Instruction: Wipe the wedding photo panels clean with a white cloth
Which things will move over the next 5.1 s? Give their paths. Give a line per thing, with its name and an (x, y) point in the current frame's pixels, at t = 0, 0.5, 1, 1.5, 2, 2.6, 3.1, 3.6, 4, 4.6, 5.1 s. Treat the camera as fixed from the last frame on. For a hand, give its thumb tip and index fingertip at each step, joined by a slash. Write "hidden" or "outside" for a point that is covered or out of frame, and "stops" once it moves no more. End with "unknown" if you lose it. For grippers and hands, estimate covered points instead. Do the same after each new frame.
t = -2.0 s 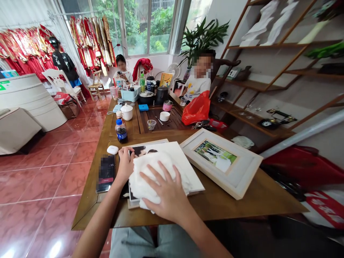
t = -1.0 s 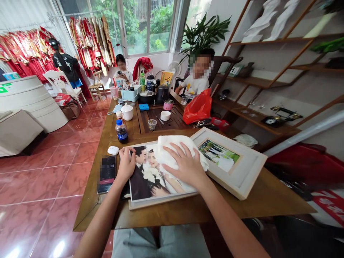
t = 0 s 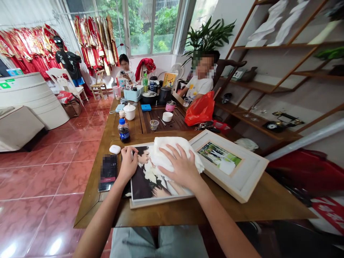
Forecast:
white cloth: (176, 156) (172, 168) (162, 157) (183, 183) (227, 148) (237, 162) stops
white wedding couple portrait panel: (164, 171) (164, 171) (166, 171) (164, 171) (165, 170) (165, 171) (165, 172) (176, 185) (186, 168) (170, 169) (165, 171)
left hand: (134, 153)/(137, 153) (134, 154)/(136, 153) (134, 154)/(136, 153) (134, 153)/(136, 151) (134, 153)/(136, 150) (133, 153)/(131, 147) (135, 166)/(130, 152) (145, 180)/(141, 160) (144, 168)/(141, 149) (127, 179)/(136, 175) (132, 184)/(147, 181)
right hand: (161, 165)/(160, 150) (163, 183)/(157, 165) (149, 171)/(146, 154) (176, 200)/(164, 185) (221, 157)/(215, 147) (192, 164)/(191, 162) (188, 164)/(186, 162) (203, 178)/(200, 179) (225, 166)/(222, 160) (203, 161)/(193, 161) (192, 160)/(176, 161)

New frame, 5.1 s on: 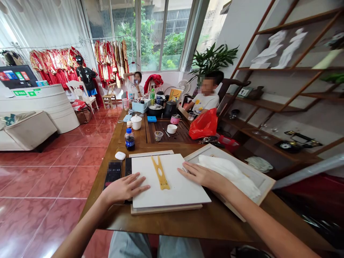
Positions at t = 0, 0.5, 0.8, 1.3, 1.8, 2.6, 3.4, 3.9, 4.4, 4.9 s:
white cloth: (231, 173) (231, 173) (231, 173) (221, 173) (195, 172) (173, 163) (178, 165) (180, 172) (173, 163) (166, 161)
left hand: (134, 189)/(149, 188) (138, 183)/(154, 181) (135, 182)/(152, 178) (145, 164)/(148, 159) (150, 166)/(149, 158) stops
right hand: (195, 172)/(178, 171) (186, 172)/(168, 170) (190, 173)/(171, 170) (220, 179)/(216, 169) (212, 186)/(207, 173) (174, 181)/(165, 163) (178, 188)/(166, 171) (178, 194)/(168, 175) (174, 177)/(167, 165) (163, 177)/(154, 166)

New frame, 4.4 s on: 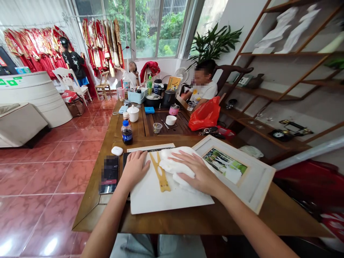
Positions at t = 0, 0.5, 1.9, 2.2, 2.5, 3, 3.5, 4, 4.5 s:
white cloth: (182, 164) (174, 162) (172, 162) (181, 183) (175, 166) (179, 176) (172, 163) (169, 166) (172, 173)
left hand: (149, 161)/(149, 153) (148, 162)/(148, 153) (142, 160)/(144, 152) stops
right hand: (176, 173)/(167, 160) (163, 173)/(154, 161) (166, 178)/(153, 165) (182, 203)/(160, 187) (170, 183)/(155, 169) (177, 197)/(158, 182) (161, 175)/(151, 162) (166, 186)/(148, 177) (170, 194)/(151, 182)

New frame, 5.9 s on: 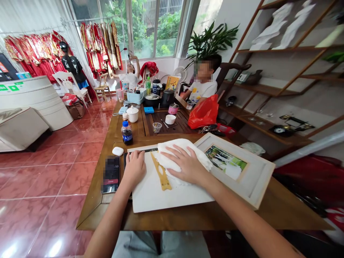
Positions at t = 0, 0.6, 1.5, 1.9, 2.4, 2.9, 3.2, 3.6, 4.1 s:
white cloth: (183, 158) (198, 177) (183, 177) (178, 167) (183, 175) (176, 162) (180, 169) (176, 186) (167, 189)
right hand: (169, 168)/(161, 154) (184, 186)/(172, 171) (168, 190)/(156, 176) (164, 178)/(153, 166) (169, 189)/(157, 174) (164, 175)/(154, 163) (169, 188)/(156, 170) (170, 207)/(156, 190) (158, 218)/(147, 199)

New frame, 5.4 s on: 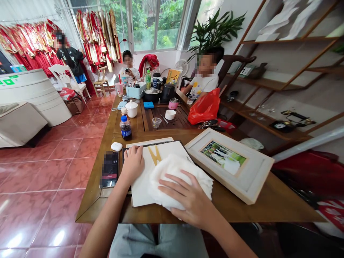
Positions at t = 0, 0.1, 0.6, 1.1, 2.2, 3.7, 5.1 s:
white cloth: (180, 182) (188, 181) (168, 183) (184, 181) (196, 179) (169, 165) (188, 147)
right hand: (169, 204)/(157, 189) (176, 200)/(164, 186) (154, 210)/(144, 194) (171, 198)/(161, 185) (179, 192)/(170, 179) (151, 181)/(144, 171) (187, 151)/(182, 145)

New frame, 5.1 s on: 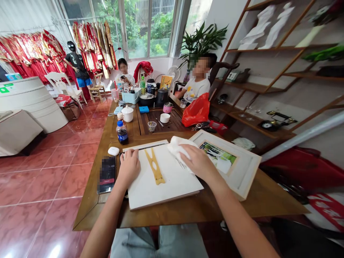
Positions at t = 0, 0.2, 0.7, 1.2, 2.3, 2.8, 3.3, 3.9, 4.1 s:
white cloth: (182, 148) (205, 147) (225, 154) (229, 155) (229, 155) (229, 155) (223, 152) (264, 131) (308, 141)
white wedding couple portrait panel: (161, 174) (160, 174) (160, 174) (160, 173) (160, 190) (165, 198) (182, 172) (204, 138) (210, 141)
left hand: (135, 158)/(139, 151) (135, 158)/(139, 150) (126, 163)/(136, 157) (122, 178)/(138, 170) (128, 206)/(143, 194) (134, 205)/(148, 194) unknown
right hand: (181, 152)/(177, 147) (209, 145)/(205, 138) (207, 157)/(200, 150) (195, 167)/(178, 164) (209, 193)/(189, 186) (214, 202)/(202, 196) (227, 157)/(222, 137) (265, 136)/(267, 128) (304, 148)/(309, 141)

